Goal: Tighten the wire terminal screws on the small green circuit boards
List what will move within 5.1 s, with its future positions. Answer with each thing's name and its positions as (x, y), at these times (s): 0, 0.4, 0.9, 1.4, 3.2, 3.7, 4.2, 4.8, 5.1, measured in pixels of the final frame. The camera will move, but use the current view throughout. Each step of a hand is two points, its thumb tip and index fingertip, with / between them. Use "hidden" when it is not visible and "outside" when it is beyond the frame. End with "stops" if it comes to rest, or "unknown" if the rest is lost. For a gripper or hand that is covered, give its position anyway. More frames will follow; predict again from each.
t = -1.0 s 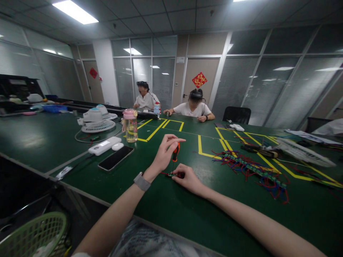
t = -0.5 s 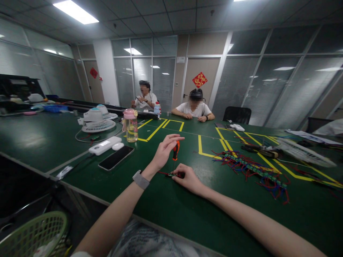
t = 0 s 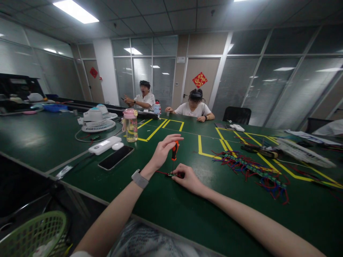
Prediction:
left hand: (177, 143)/(183, 140) (183, 149)/(185, 143) (186, 150)/(191, 145) (182, 147)/(183, 141) (168, 144)/(173, 145) (168, 144)/(173, 145) unknown

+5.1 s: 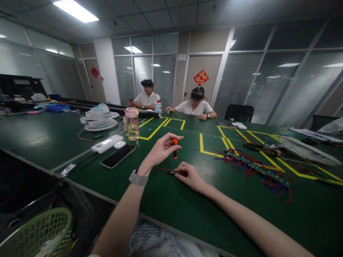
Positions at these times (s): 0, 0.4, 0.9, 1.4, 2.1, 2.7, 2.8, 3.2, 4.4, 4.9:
left hand: (179, 146)/(181, 140) (178, 144)/(182, 138) (175, 140)/(181, 137) (190, 151)/(191, 145) (183, 144)/(186, 140) (182, 145)/(184, 140) (179, 142)/(185, 138) (185, 145)/(188, 142) (181, 142)/(184, 140) (183, 146)/(184, 142)

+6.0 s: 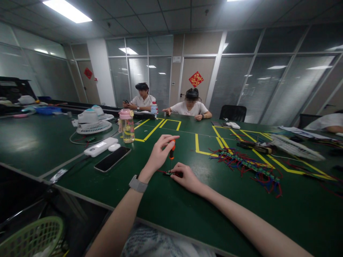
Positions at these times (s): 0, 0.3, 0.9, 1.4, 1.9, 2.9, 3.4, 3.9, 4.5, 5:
right hand: (173, 176)/(169, 175) (172, 176)/(169, 174) (173, 176)/(169, 174) (172, 177)/(169, 174) (172, 177)/(169, 174) (172, 177)/(169, 174) (178, 182)/(169, 166) (172, 177)/(168, 172) stops

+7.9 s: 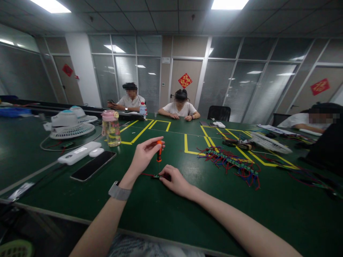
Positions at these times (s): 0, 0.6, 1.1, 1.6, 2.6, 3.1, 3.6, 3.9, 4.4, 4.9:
orange and black screwdriver: (159, 156) (157, 155) (158, 155) (157, 157) (157, 155) (155, 153) (150, 150) stops
left hand: (161, 145)/(163, 137) (158, 142)/(163, 138) (160, 144)/(163, 138) (161, 146)/(164, 139) (160, 144)/(164, 139) (160, 143)/(164, 138) (149, 139)/(153, 133) (154, 141)/(156, 135) (152, 139)/(156, 133) (155, 141)/(157, 135)
right hand: (162, 179)/(160, 178) (161, 179)/(160, 178) (162, 179)/(160, 179) (162, 180)/(159, 179) (160, 177)/(157, 176) (157, 172)/(155, 170) stops

